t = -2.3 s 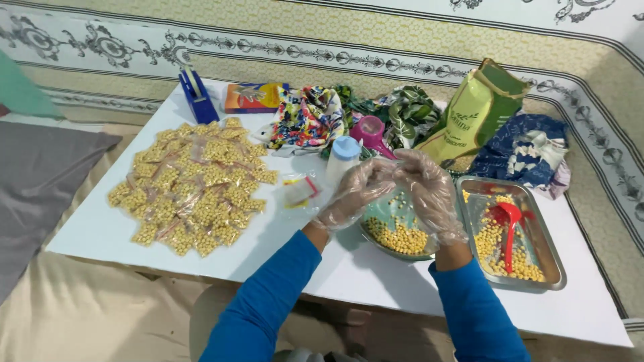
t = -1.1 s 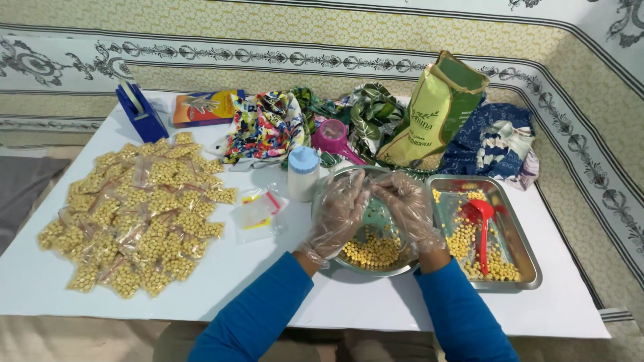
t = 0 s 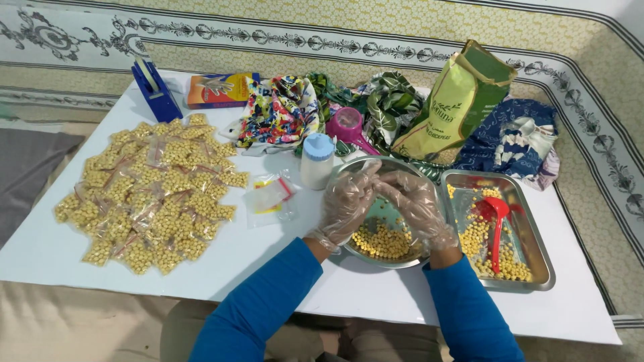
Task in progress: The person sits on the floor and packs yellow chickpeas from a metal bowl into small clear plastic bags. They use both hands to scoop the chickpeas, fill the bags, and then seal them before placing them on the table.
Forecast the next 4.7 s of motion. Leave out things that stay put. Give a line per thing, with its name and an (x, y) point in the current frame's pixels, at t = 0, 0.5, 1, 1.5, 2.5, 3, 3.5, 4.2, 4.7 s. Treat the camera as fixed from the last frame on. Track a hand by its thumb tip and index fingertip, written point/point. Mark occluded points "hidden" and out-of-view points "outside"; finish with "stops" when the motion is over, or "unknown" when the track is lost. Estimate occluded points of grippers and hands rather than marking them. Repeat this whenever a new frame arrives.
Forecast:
small clear plastic bag: (374, 182) (379, 183) (381, 185) (386, 194) (381, 190) (362, 189) (367, 193) (374, 195) (372, 197)
left hand: (371, 184)/(378, 161) (379, 183)/(384, 156) (375, 201)/(395, 176) (393, 209)/(389, 186) (384, 196)/(373, 183) (382, 186)/(376, 158) (389, 198)/(390, 164) (391, 201)/(391, 164) (396, 200)/(396, 178)
right hand: (373, 182)/(373, 176) (370, 188)/(372, 180) (376, 189)/(377, 183) (381, 201)/(377, 195) (379, 185)/(384, 184) (379, 224)/(378, 211) (364, 236)/(400, 216) (404, 207)/(400, 203) (383, 189)/(378, 180)

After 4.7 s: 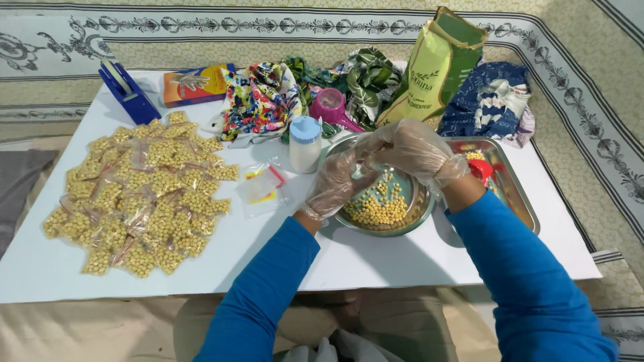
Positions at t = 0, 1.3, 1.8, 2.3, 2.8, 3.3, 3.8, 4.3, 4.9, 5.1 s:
small clear plastic bag: (360, 168) (365, 170) (368, 170) (368, 169) (366, 170) (363, 166) (374, 175) (370, 171) stops
left hand: (384, 168)/(381, 147) (387, 181)/(382, 138) (394, 174)/(384, 137) (388, 172)/(378, 152) (382, 178)/(380, 138) (379, 171)/(375, 141) (393, 191)/(384, 145) (389, 176)/(375, 150) (384, 170)/(382, 154) (382, 171)/(383, 153)
right hand: (370, 158)/(365, 150) (394, 182)/(391, 178) (376, 162)/(369, 159) (373, 156)/(366, 149) (376, 186)/(374, 174) (372, 230)/(363, 210) (388, 171)/(384, 166) (369, 156)/(371, 154) (384, 217)/(384, 205) (389, 202)/(386, 200)

